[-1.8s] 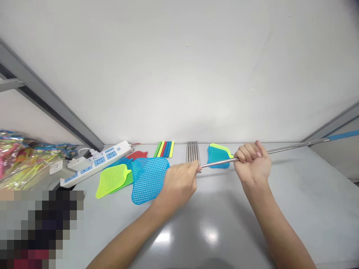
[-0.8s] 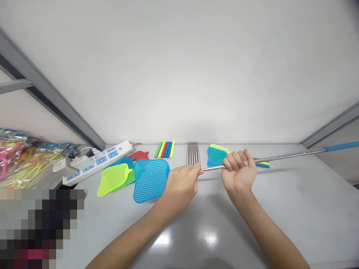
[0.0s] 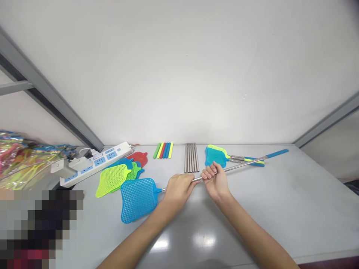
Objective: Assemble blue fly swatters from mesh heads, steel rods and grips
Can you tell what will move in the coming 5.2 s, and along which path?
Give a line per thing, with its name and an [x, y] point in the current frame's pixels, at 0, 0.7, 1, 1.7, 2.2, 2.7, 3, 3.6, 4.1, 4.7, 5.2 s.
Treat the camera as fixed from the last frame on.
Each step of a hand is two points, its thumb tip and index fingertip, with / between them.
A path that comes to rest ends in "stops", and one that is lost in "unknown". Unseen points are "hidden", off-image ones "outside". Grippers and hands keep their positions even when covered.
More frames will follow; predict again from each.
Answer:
blue fly swatter with extended steel rod: [206, 176] [210, 176] [212, 176] [216, 175] [219, 177] [217, 176] [214, 180] [210, 184] [210, 184] [213, 181] [209, 181]
left hand: [199, 181]/[193, 186] [190, 181]/[187, 186] [191, 181]/[188, 185] [192, 179]/[189, 184] [195, 182]/[189, 186] [195, 181]/[186, 184] [193, 182]/[182, 187] [189, 183]/[180, 192] [191, 184]/[181, 192] [184, 177]/[180, 185] [184, 178]/[180, 187]
right hand: [214, 162]/[216, 172] [226, 165]/[218, 171] [225, 164]/[218, 169] [219, 166]/[219, 171] [220, 167]/[220, 172] [215, 169]/[212, 171] [209, 176]/[197, 183] [207, 180]/[197, 194] [206, 181]/[195, 195] [206, 177]/[194, 187] [206, 178]/[193, 186]

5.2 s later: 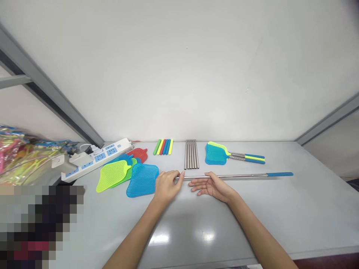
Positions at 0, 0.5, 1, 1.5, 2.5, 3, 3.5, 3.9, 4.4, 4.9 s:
blue fly swatter with extended steel rod: [209, 177] [209, 175] [202, 175] [200, 174] [210, 173] [214, 174] [218, 177] [219, 179] stops
left hand: [183, 174]/[179, 183] [181, 173]/[182, 174] [198, 196]/[200, 198] [200, 191]/[199, 196] [159, 169]/[169, 167] [165, 168]/[173, 167] [167, 169]/[175, 171] [168, 170]/[177, 173] [168, 171]/[177, 174] [170, 172]/[179, 176]
right hand: [205, 174]/[192, 182] [206, 172]/[194, 180] [206, 170]/[193, 175] [210, 168]/[197, 170] [212, 169]/[202, 174] [211, 169]/[205, 182] [207, 171]/[199, 186] [206, 172]/[200, 188] stops

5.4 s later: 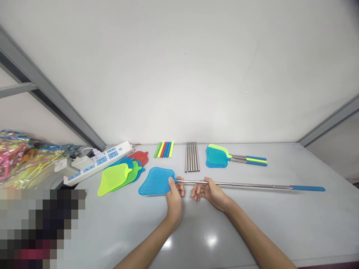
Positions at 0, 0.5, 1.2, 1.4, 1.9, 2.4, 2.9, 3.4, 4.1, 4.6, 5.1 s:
blue fly swatter with extended steel rod: [223, 184] [222, 184] [217, 184] [218, 184] [220, 185] [223, 185] [219, 180] [215, 173] stops
left hand: [172, 177]/[182, 179] [172, 178]/[184, 180] [173, 182]/[185, 185] [174, 183]/[186, 185] [176, 183]/[190, 196] [178, 183]/[190, 202] [178, 178]/[185, 189] [174, 174]/[182, 179] stops
right hand: [204, 176]/[199, 193] [203, 177]/[198, 194] [200, 177]/[196, 195] [200, 178]/[196, 196] [200, 179]/[194, 197] [199, 178]/[198, 196] [201, 174]/[205, 186] [215, 167]/[214, 174] [222, 165]/[220, 174] [229, 164]/[226, 168] [235, 162]/[235, 167]

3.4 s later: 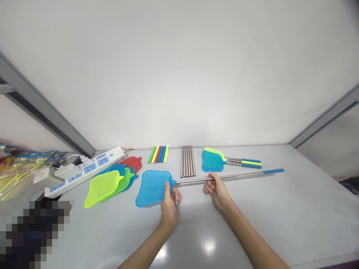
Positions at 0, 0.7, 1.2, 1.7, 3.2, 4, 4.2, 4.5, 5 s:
left hand: [169, 181]/[177, 186] [169, 183]/[177, 190] [169, 182]/[177, 187] [169, 182]/[177, 189] [165, 182]/[177, 180] [162, 183]/[172, 179] [163, 183]/[172, 179] [165, 184]/[174, 179] [166, 185]/[176, 180]
right hand: [211, 172]/[211, 180] [218, 170]/[217, 179] [225, 169]/[223, 173] [231, 166]/[232, 171] [229, 169]/[232, 179] [223, 170]/[225, 179] [223, 170]/[224, 179] stops

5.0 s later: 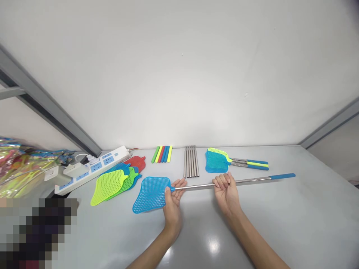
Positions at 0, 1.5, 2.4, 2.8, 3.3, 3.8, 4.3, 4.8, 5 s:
blue fly swatter with extended steel rod: [213, 185] [209, 186] [201, 179] [193, 178] [190, 177] [190, 178] [190, 178] [199, 180] [201, 182]
left hand: [169, 186]/[179, 180] [170, 187]/[181, 185] [158, 178]/[163, 177] [151, 177]/[155, 175] [149, 177]/[153, 175] [149, 177]/[153, 176] [149, 177]/[153, 175] [160, 178]/[163, 179] [164, 180]/[168, 181]
right hand: [230, 172]/[230, 183] [223, 174]/[225, 184] [231, 168]/[230, 169] [239, 167]/[237, 168] [246, 166]/[245, 168] [244, 166]/[243, 167] [242, 167]/[242, 168] [230, 169]/[231, 170] [226, 170]/[228, 171]

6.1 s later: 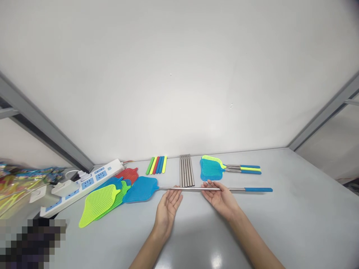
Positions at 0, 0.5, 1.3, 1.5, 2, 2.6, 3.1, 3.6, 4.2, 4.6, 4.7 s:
blue fly swatter with extended steel rod: [198, 189] [197, 190] [193, 192] [194, 192] [195, 192] [197, 193] [195, 202] [196, 207] [200, 212] [198, 214] [203, 215]
left hand: [171, 192]/[174, 188] [171, 193]/[175, 187] [163, 189]/[172, 185] [164, 189]/[172, 185] [164, 189]/[171, 187] [163, 189]/[173, 190] [168, 192]/[169, 202] [168, 196]/[168, 212] [174, 197]/[173, 214] [177, 200]/[176, 216] [177, 201]/[177, 217]
right hand: [213, 183]/[210, 181] [215, 184]/[213, 181] [215, 184]/[213, 182] [216, 185]/[214, 183] [216, 185]/[214, 183] [216, 186]/[215, 184] [217, 186]/[220, 193] [217, 191]/[219, 203] [219, 195]/[220, 208] [217, 198]/[219, 210] [218, 200]/[219, 213]

